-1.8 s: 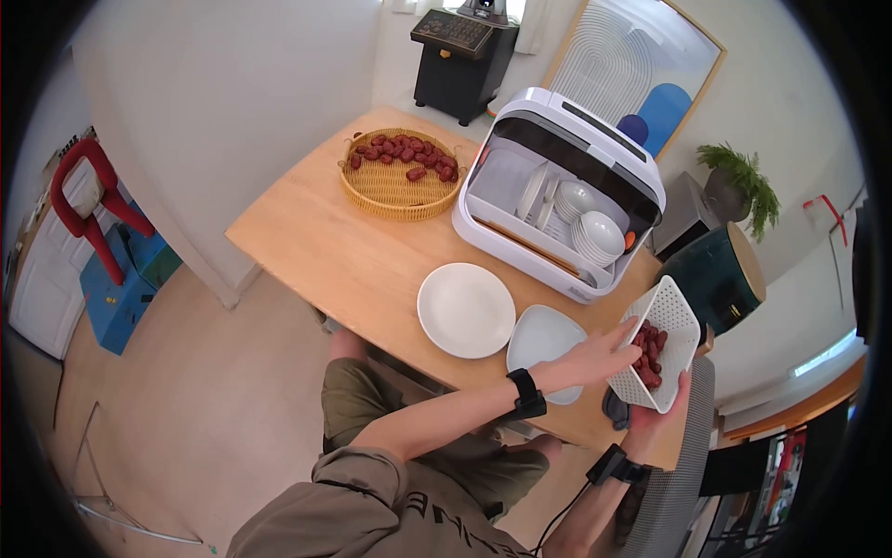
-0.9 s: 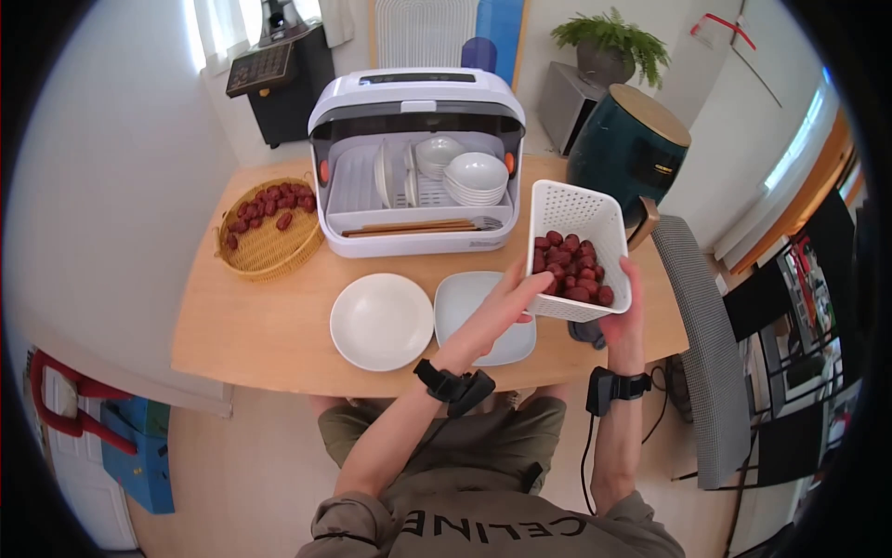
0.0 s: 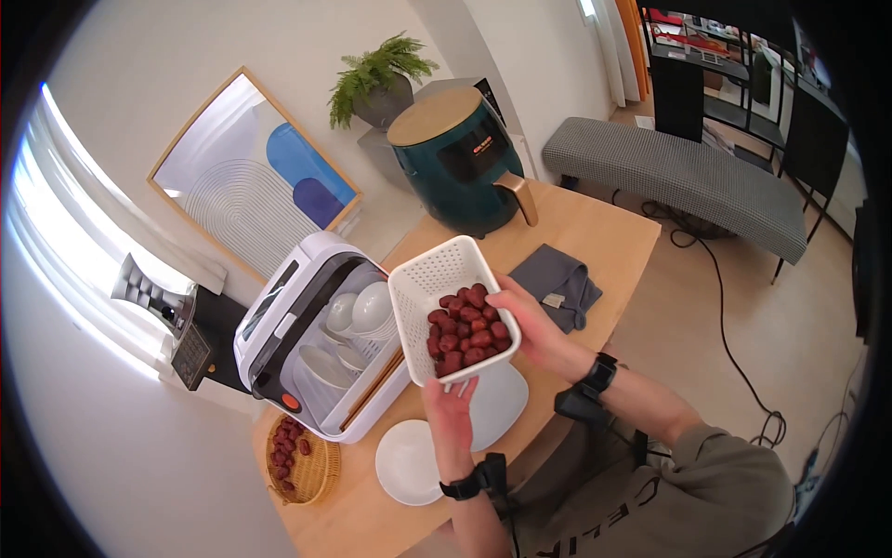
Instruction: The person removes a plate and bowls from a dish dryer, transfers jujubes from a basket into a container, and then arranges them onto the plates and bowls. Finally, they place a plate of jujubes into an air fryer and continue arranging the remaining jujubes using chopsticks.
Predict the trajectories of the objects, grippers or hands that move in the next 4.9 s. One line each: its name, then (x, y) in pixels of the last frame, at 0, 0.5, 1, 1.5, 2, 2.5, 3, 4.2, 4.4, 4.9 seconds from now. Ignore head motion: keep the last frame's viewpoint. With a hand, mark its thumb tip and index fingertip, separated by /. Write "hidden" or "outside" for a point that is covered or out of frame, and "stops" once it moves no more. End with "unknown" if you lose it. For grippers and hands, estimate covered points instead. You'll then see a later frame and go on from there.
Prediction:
white perforated plastic basket of jujubes: (453, 312) (455, 324) (486, 319) (476, 327) (467, 325) (471, 335) (469, 349) (480, 343) stops
left hand: (426, 377)/(434, 354) (430, 387)/(439, 366) (432, 356)/(434, 336) (452, 375)/(427, 358) (430, 372)/(422, 360) (446, 386)/(440, 371) (466, 405)/(439, 387) (495, 377)/(459, 374) (495, 381)/(455, 375) (500, 374)/(458, 374)
right hand: (493, 299)/(477, 279) (491, 315)/(478, 293) (534, 272)/(512, 263) (524, 296)/(501, 285) (522, 298)/(511, 286) (523, 311)/(513, 295) (514, 305)/(505, 275) (482, 336)/(481, 309) (480, 325)/(487, 311) (476, 353)/(467, 334)

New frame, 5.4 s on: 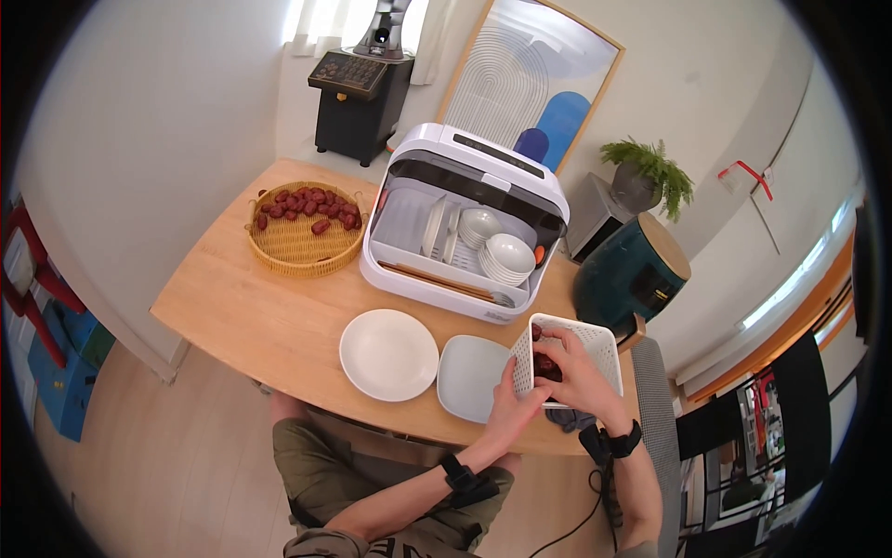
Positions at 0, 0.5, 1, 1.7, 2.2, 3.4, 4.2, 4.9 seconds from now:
white perforated plastic basket of jujubes: (567, 361) (570, 358) (570, 355) (556, 350) (564, 350) (563, 357) (561, 350) (547, 344)
left hand: (546, 388)/(517, 359) (549, 388)/(521, 350) (541, 381)/(516, 346) (536, 379)/(503, 347) (542, 376)/(509, 344) (546, 376)/(515, 354) (535, 369)/(511, 348) (524, 365)/(497, 342)
right hand: (536, 379)/(535, 351) (535, 368)/(535, 341) (555, 362)/(549, 340) (582, 364)/(589, 326) (562, 376)/(586, 335) (556, 372)/(561, 345) (535, 380)/(527, 360) (562, 382)/(561, 374)

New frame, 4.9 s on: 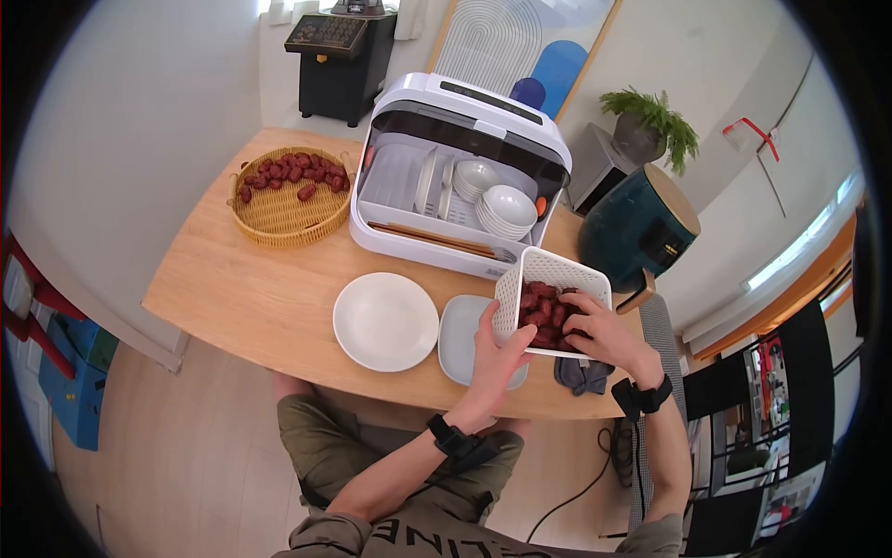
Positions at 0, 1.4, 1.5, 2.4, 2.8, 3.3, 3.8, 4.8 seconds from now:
white perforated plastic basket of jujubes: (553, 304) (564, 320) (563, 321) (563, 322) (557, 319) (562, 325) (565, 335) (553, 328)
left hand: (529, 328)/(500, 302) (542, 348)/(510, 314) (540, 348)/(507, 313) (535, 344)/(510, 319) (531, 341)/(502, 313) (540, 349)/(510, 320) (547, 362)/(514, 326) (537, 357)/(501, 320)
right hand: (571, 345)/(570, 336) (567, 357)/(586, 315) (569, 356)/(583, 316) (531, 363)/(522, 345) (568, 350)/(568, 345) (584, 326)/(591, 309) (560, 341)/(571, 315) (547, 339)/(549, 310)

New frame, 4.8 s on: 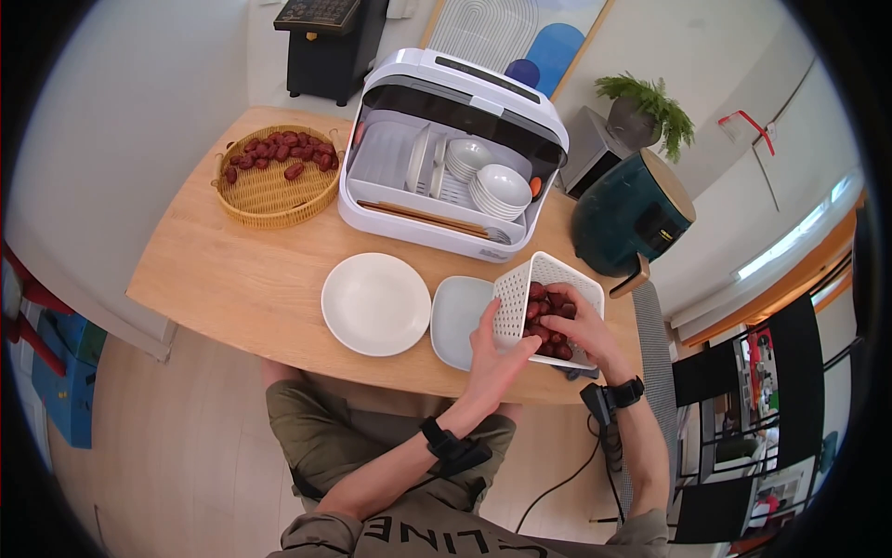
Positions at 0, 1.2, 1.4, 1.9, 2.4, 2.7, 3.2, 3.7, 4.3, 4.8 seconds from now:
left hand: (533, 340)/(496, 302) (518, 330)/(495, 301) (517, 335)/(497, 306) (514, 331)/(486, 298) (519, 334)/(493, 306) (518, 335)/(496, 308) (504, 327)/(480, 298) (507, 330)/(479, 297) (509, 333)/(484, 297) (517, 341)/(492, 302)
right hand: (543, 322)/(544, 292) (504, 333)/(503, 303) (516, 336)/(513, 310) (558, 317)/(562, 300) (525, 345)/(518, 309) (520, 350)/(509, 339) (569, 330)/(561, 319) (576, 361)/(563, 351) (572, 355)/(560, 346) (563, 370)/(542, 361)

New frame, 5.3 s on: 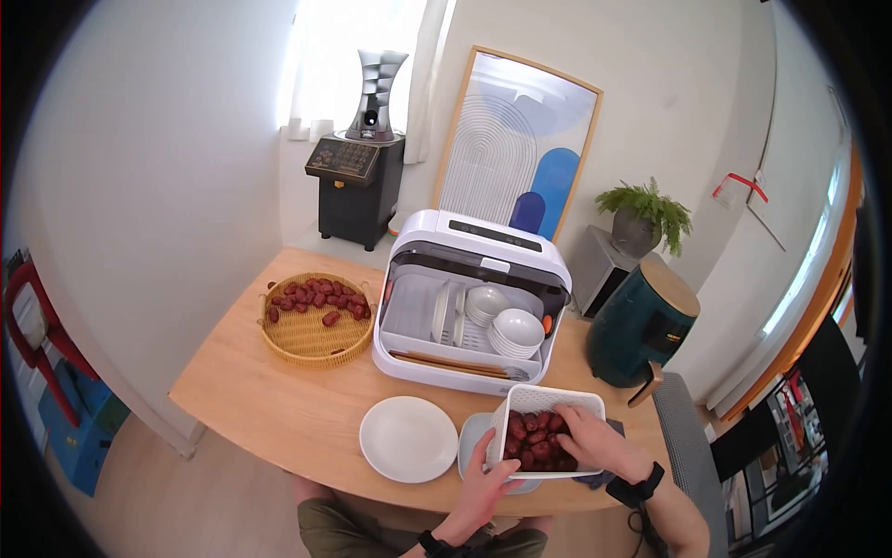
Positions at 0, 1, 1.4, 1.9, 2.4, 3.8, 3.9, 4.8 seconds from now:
white perforated plastic basket of jujubes: (546, 432) (545, 423) (545, 430) (546, 431) (556, 437) (547, 441) (552, 445) (559, 446)
right hand: (562, 437)/(560, 414) (580, 463)/(569, 453) (579, 478)/(566, 468) (561, 490)/(555, 465) (558, 438)/(551, 417) (541, 514)/(529, 479) (540, 513)/(525, 477) (520, 460)/(521, 432)

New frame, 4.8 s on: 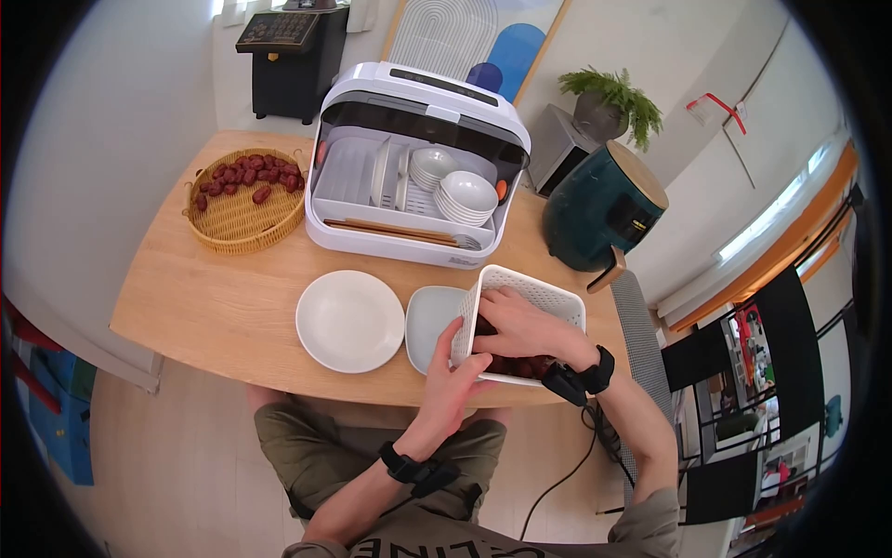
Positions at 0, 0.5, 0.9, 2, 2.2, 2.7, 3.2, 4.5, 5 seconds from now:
white perforated plastic basket of jujubes: (520, 326) (507, 319) (514, 324) (503, 320) (499, 321) (491, 317) (499, 324) (490, 309) (494, 308)
left hand: (485, 357)/(463, 321) (473, 349)/(450, 318) (479, 356)/(453, 320) (454, 349)/(437, 312) (455, 350)/(437, 316) (446, 345)/(435, 317) (454, 354)/(440, 323) (443, 344)/(439, 321) (444, 344)/(443, 321)
right hand: (476, 342)/(475, 308) (498, 363)/(484, 351) (487, 408)/(463, 373) (490, 378)/(476, 370) (492, 347)/(486, 330) (504, 356)/(507, 355) (502, 328)/(499, 303) (517, 325)/(498, 316) (511, 337)/(492, 329)

